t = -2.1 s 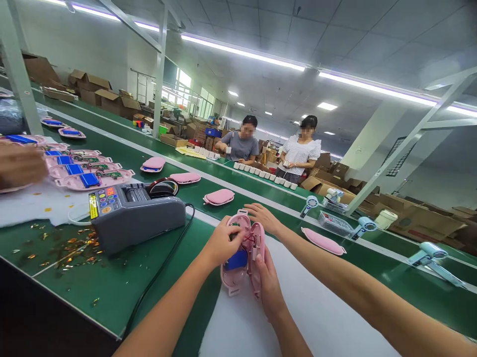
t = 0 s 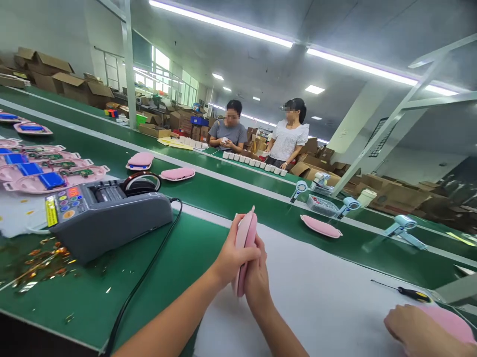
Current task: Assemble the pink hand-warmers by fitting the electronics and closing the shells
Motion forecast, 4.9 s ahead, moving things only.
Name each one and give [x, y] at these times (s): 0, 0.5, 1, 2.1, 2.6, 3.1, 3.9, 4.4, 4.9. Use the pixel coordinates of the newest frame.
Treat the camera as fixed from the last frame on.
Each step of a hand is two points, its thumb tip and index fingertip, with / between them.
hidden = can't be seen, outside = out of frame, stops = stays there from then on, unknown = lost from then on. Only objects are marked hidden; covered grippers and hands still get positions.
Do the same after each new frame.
pink hand-warmer: [245, 250] [297, 285] [254, 262] [275, 305] [269, 296] [250, 277] [255, 249] [255, 245] [252, 246]
left hand: [260, 251]/[252, 220] [285, 281]/[283, 247] [252, 288]/[260, 233] [265, 244]/[275, 287] unknown

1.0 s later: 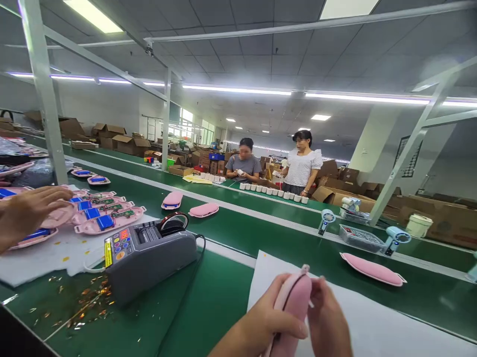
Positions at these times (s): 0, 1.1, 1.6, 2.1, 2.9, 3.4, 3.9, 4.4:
pink hand-warmer: [289, 312] outside [311, 355] [287, 332] [288, 296] [287, 291] [284, 292] [281, 290]
left hand: [290, 346]/[291, 277] [298, 290]/[319, 353] unknown
right hand: [318, 276]/[306, 281] [313, 282]/[312, 317] [315, 320]/[306, 350] [300, 306]/[289, 299] [296, 297]/[286, 295] [289, 291]/[286, 286] [285, 293]/[281, 284] [287, 291]/[283, 279]

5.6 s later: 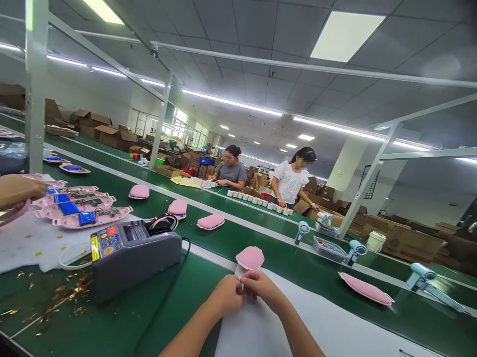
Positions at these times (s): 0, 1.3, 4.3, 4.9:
left hand: [238, 298]/[243, 305] [231, 279]/[229, 269] [217, 258]/[220, 257] [228, 265]/[227, 253]
right hand: [243, 280]/[240, 283] [213, 249]/[213, 252] [215, 259]/[210, 259] unknown

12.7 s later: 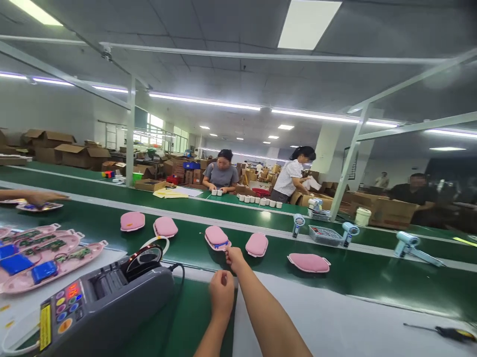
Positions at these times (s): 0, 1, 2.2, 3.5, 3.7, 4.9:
pink hand-warmer: hidden [258, 303] [263, 315] [277, 331] stops
left hand: [226, 274]/[229, 280] [251, 277]/[257, 272] [248, 277]/[262, 284] [263, 291]/[273, 286] [265, 290]/[272, 283] [261, 284]/[273, 290]

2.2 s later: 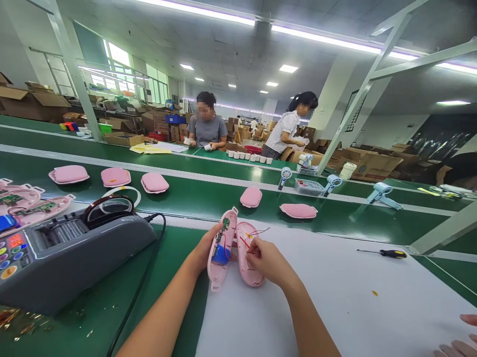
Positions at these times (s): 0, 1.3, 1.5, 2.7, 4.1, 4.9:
pink hand-warmer: [235, 252] [244, 263] [246, 264] [246, 264] [243, 268] [252, 273]
left hand: [225, 223]/[239, 228] [237, 234]/[249, 229] [238, 233]/[248, 227] [237, 228]/[249, 232] [230, 230]/[247, 242] [243, 241]/[252, 228]
right hand: [251, 258]/[251, 257] [251, 232]/[249, 239] [248, 237]/[247, 245] [269, 231]/[266, 228] [261, 236]/[258, 240] [254, 248]/[258, 252]

